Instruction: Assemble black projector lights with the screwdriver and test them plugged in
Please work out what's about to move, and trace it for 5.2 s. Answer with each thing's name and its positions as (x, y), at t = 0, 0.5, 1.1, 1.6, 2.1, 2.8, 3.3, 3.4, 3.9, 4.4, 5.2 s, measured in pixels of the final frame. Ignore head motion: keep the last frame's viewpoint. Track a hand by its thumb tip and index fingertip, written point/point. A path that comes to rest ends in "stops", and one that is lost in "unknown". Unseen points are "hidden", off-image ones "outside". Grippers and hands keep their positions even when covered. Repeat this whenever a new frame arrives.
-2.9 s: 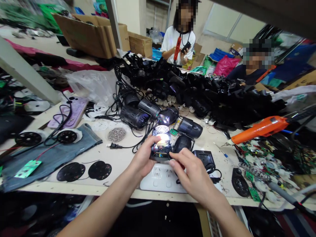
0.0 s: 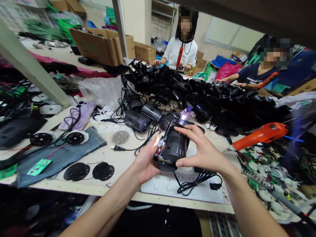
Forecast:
black projector light body with cord: (160, 153) (161, 149) (162, 144) stops
black projector housing cover: (175, 145) (172, 149) (171, 149) (170, 149) (170, 150) (172, 149) (172, 150) (173, 150) (171, 150) (171, 152) (166, 138)
left hand: (159, 137)/(175, 144) (160, 135)/(176, 141) (160, 134)/(176, 140) (160, 134)/(177, 141) (161, 134)/(178, 144) (163, 134)/(178, 143) stops
right hand: (176, 164)/(175, 129) (176, 164)/(176, 131) (172, 165)/(171, 131) (173, 165)/(170, 133) (173, 165)/(170, 133) (173, 166)/(173, 133) (174, 165)/(174, 133) (174, 166)/(173, 133) (173, 166)/(173, 133) (173, 168)/(171, 134) (173, 151)/(178, 141)

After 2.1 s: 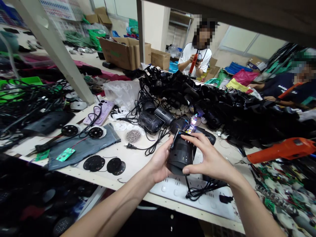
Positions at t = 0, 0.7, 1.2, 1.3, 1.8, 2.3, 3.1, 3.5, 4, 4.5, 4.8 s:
black projector light body with cord: (172, 147) (172, 149) (173, 149) (174, 149) (173, 148) (173, 148) (173, 147) (174, 154) (174, 179) (199, 208) (205, 220)
black projector housing cover: (181, 153) (183, 153) (184, 153) (184, 153) (182, 153) (181, 156) (176, 141) (178, 149) (183, 176) (197, 235) outside
right hand: (183, 169)/(182, 137) (183, 170)/(184, 137) (184, 169)/(185, 137) (184, 170)/(185, 137) (183, 170)/(185, 137) (182, 172)/(183, 138) (185, 155)/(188, 146) (181, 166)/(186, 153) (185, 185)/(201, 156) outside/(222, 186) outside/(205, 190)

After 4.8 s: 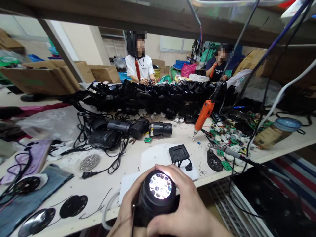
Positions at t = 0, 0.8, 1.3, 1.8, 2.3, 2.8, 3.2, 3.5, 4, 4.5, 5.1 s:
black projector light body with cord: (158, 194) (199, 203) (216, 216) (222, 215) (219, 211) stops
black projector housing cover: (151, 216) (202, 196) hidden hidden hidden hidden hidden hidden hidden hidden hidden
left hand: (162, 220)/(152, 169) (206, 210)/(193, 189) (208, 219)/(202, 204) (217, 211)/(210, 201) (213, 206)/(206, 197) (213, 208)/(206, 198) (214, 210)/(206, 199) (214, 210)/(206, 198) (216, 210)/(207, 199) stops
right hand: (145, 236)/(151, 171) outside/(193, 214) outside/(191, 229) outside/(204, 217) outside/(201, 217) (215, 236)/(200, 218) (213, 236)/(201, 218) outside/(199, 216) outside/(202, 218) outside/(203, 218) outside/(204, 220)

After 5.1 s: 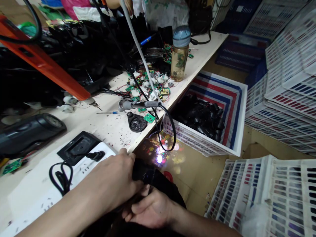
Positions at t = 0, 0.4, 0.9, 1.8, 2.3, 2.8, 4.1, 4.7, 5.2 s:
black projector light body with cord: (144, 173) (144, 173) (144, 173) (142, 178) (133, 191) outside outside outside outside
black projector housing cover: hidden hidden hidden (145, 172) (142, 180) (1, 231) (62, 112) (85, 117) (85, 117)
left hand: (140, 178)/(132, 171) (139, 179)/(132, 172) (139, 177)/(133, 171) (135, 182)/(131, 173) (125, 206)/(127, 187) outside outside outside outside
right hand: (133, 213)/(128, 199) (133, 212)/(127, 198) (134, 212)/(129, 197) (132, 215)/(129, 203) outside/(123, 222) outside (44, 124)/(55, 93) outside (60, 195)/(41, 195)

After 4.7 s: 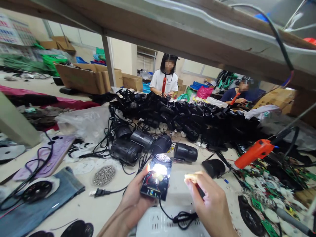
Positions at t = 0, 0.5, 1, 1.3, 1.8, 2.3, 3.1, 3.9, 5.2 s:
black projector light body with cord: (157, 178) (161, 178) (162, 176) (162, 180) (156, 181) (155, 183) (156, 175) (186, 169) (186, 169)
motor module with pattern disc: hidden hidden hidden (161, 178) (159, 179) (159, 179) (188, 176) (206, 178) (209, 185)
orange electric screwdriver: (254, 153) (254, 153) (254, 153) (254, 153) (254, 153) (254, 153) (254, 153) (254, 153) (253, 162)
left hand: (152, 168)/(160, 169) (149, 167)/(160, 168) (146, 167)/(158, 166) (152, 168)/(161, 170) (153, 167)/(163, 171) (154, 168)/(164, 175) (149, 165)/(148, 162) (199, 181)/(189, 161) (212, 208)/(214, 205)
right hand: (193, 179)/(187, 182) outside/(227, 226) (236, 236)/outside unknown

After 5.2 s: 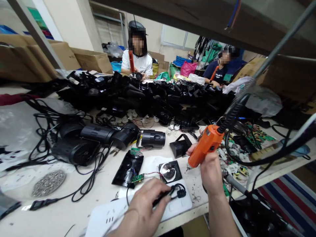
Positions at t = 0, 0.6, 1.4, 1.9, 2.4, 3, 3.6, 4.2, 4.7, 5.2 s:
orange electric screwdriver: (205, 145) (211, 153) (210, 164) (208, 164) (201, 164) (212, 167) (200, 161) (203, 167) (203, 169) (208, 172)
left hand: (167, 194)/(171, 190) (160, 177)/(165, 162) (172, 185)/(171, 167) (173, 186)/(172, 167) (172, 184)/(170, 172) (172, 183)/(174, 168) (168, 184)/(174, 170) (166, 185)/(174, 176) (172, 186)/(172, 178) (172, 184)/(174, 178)
right hand: (212, 152)/(195, 145) (234, 159)/(198, 140) (236, 179)/(190, 145) (232, 180)/(188, 146) (222, 177)/(182, 152) (235, 182)/(190, 150) (224, 173)/(185, 149) (229, 183)/(182, 157) (231, 186)/(183, 155) (238, 189)/(186, 157)

